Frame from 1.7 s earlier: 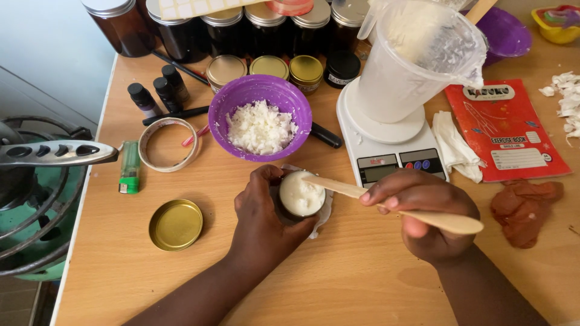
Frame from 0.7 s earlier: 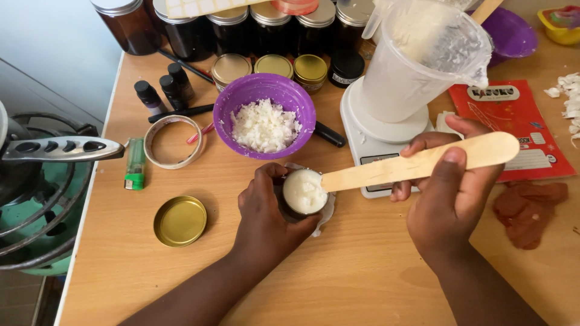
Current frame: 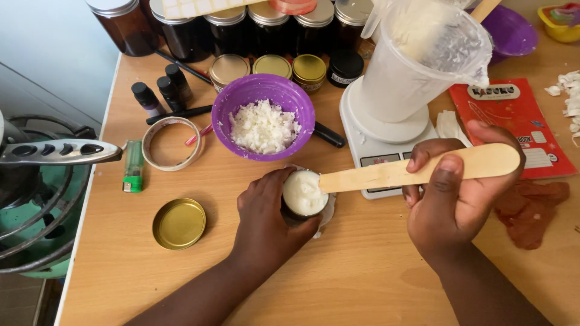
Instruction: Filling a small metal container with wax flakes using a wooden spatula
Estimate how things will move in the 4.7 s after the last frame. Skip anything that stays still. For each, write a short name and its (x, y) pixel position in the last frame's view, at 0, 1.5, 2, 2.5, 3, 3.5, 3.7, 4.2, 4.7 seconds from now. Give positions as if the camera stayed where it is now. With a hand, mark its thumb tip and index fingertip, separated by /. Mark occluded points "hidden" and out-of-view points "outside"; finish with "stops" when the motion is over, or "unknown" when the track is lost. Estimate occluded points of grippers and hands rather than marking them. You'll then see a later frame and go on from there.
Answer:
wooden spatula: (420, 171) (383, 158) (385, 158) (414, 162) (387, 152) (355, 151) (365, 153) (408, 163) (390, 154)
left hand: (317, 218)/(303, 174) (314, 221)/(301, 174) (315, 220)/(301, 174) (316, 216)/(303, 176) (315, 217)/(298, 173) (318, 217)/(297, 170) (320, 223)/(286, 168) (310, 219)/(298, 170) (314, 218)/(295, 170)
right hand: (450, 155)/(469, 135) (415, 137)/(421, 125) (422, 134)/(426, 125) (448, 145)/(460, 134) (423, 130)/(427, 128) (393, 125)/(390, 121) (409, 127)/(405, 120) (443, 147)/(448, 141) (427, 133)/(429, 132)

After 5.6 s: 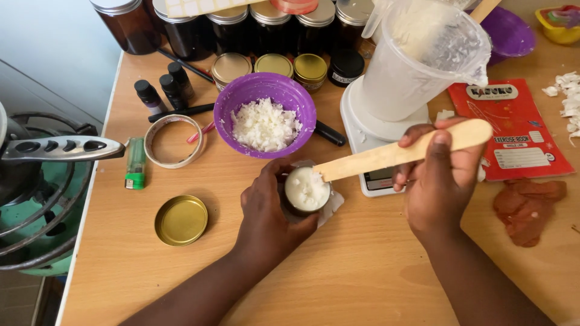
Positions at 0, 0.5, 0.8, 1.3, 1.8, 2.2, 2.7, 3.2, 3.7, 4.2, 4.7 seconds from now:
wooden spatula: (402, 152) (410, 161) (404, 156) (387, 151) (372, 153) (408, 153) (401, 154) (375, 154) (401, 148) (395, 150) (385, 154)
left hand: (325, 211)/(293, 164) (317, 217)/(299, 170) (318, 217)/(302, 171) (319, 216)/(304, 169) (320, 216)/(297, 168) (319, 216)/(308, 169) (318, 216)/(309, 170) (323, 218)/(301, 167) (323, 224)/(300, 167) (320, 219)/(303, 168) (301, 192)/(292, 181)
right hand: (444, 132)/(441, 130) (443, 146)/(451, 144) (438, 139)/(443, 136) (424, 131)/(423, 130) (410, 132)/(407, 127) (446, 135)/(446, 131) (437, 132)/(438, 132) (412, 132)/(411, 126) (449, 125)/(444, 123) (436, 127)/(435, 126) (422, 132)/(422, 130)

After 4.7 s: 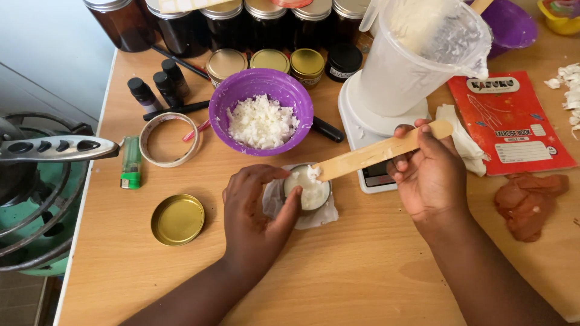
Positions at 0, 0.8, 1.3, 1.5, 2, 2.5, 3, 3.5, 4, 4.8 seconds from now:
wooden spatula: (383, 150) (379, 154) (381, 153) (379, 142) (368, 122) (359, 122) (351, 126) (358, 128) (379, 132) (404, 154)
left hand: (297, 191)/(288, 179) (303, 192)/(302, 186) (297, 190)/(297, 187) (284, 182)/(286, 179) (273, 180)/(264, 167) (272, 183)/(264, 163) (272, 184)/(275, 177) (262, 203)/(261, 181) (309, 222)/(288, 168) (314, 218)/(298, 168)
right hand: (421, 128)/(420, 126) (416, 130)/(413, 128) (417, 129)/(416, 127) (428, 123)/(423, 122) (424, 123)/(409, 122) (408, 123)/(398, 126) (400, 124)/(388, 127) (411, 122)/(394, 126) (447, 114)/(428, 122) (449, 129)/(444, 132)

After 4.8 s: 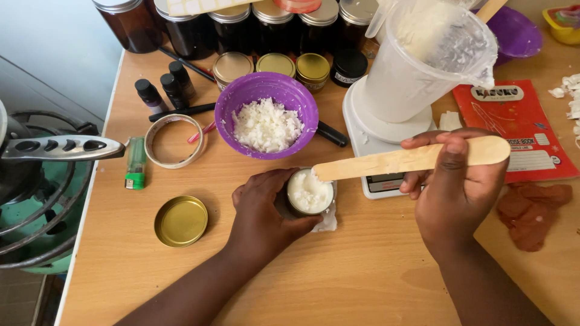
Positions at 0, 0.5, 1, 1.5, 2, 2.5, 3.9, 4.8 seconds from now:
wooden spatula: (411, 160) (393, 152) (364, 156) (413, 158) (421, 162) (408, 155) (417, 158) (382, 151)
right hand: (457, 137)/(452, 140) (441, 126)/(431, 131) (415, 124)/(397, 130) (456, 137)/(450, 133) (460, 140)/(466, 137) (446, 132)/(452, 131) (453, 139)/(457, 137) (422, 128)/(419, 123)

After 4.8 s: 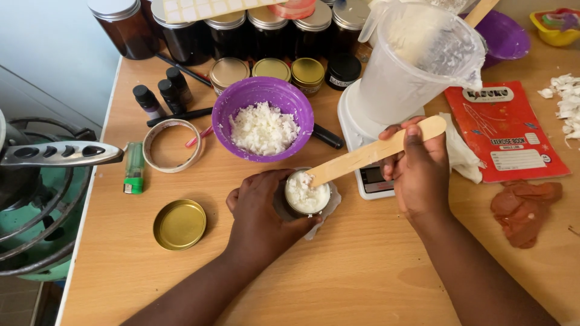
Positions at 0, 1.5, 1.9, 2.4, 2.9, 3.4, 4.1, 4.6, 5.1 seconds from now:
wooden spatula: (376, 152) (387, 151) (365, 153) (405, 159) (385, 179) (413, 160) (381, 151) (380, 152) (404, 153)
right hand: (415, 129)/(412, 124) (424, 126)/(420, 131) (398, 129)/(395, 131) (440, 150)/(436, 145) (421, 185)/(411, 180) (449, 148)/(446, 141) (416, 126)/(414, 128) (418, 127)/(415, 129) (441, 128)/(439, 130)

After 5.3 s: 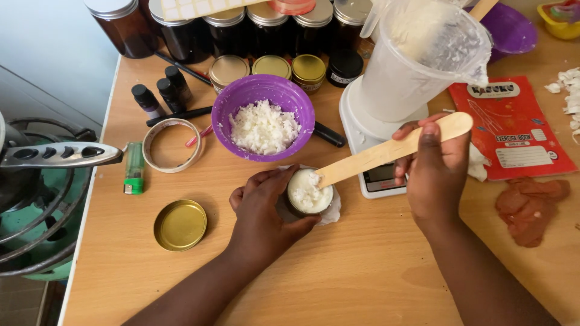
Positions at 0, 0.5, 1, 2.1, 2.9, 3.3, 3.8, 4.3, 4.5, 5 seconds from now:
wooden spatula: (393, 150) (374, 155) (415, 159) (409, 152) (408, 151) (389, 149) (393, 150) (420, 155) (412, 151) (389, 152)
right hand: (429, 126)/(426, 128) (409, 129)/(405, 131) (452, 137)/(453, 137) (451, 127)/(445, 129) (442, 127)/(442, 127) (424, 125)/(421, 127) (435, 125)/(427, 129) (453, 132)/(453, 131) (445, 125)/(443, 127) (420, 128)/(418, 129)

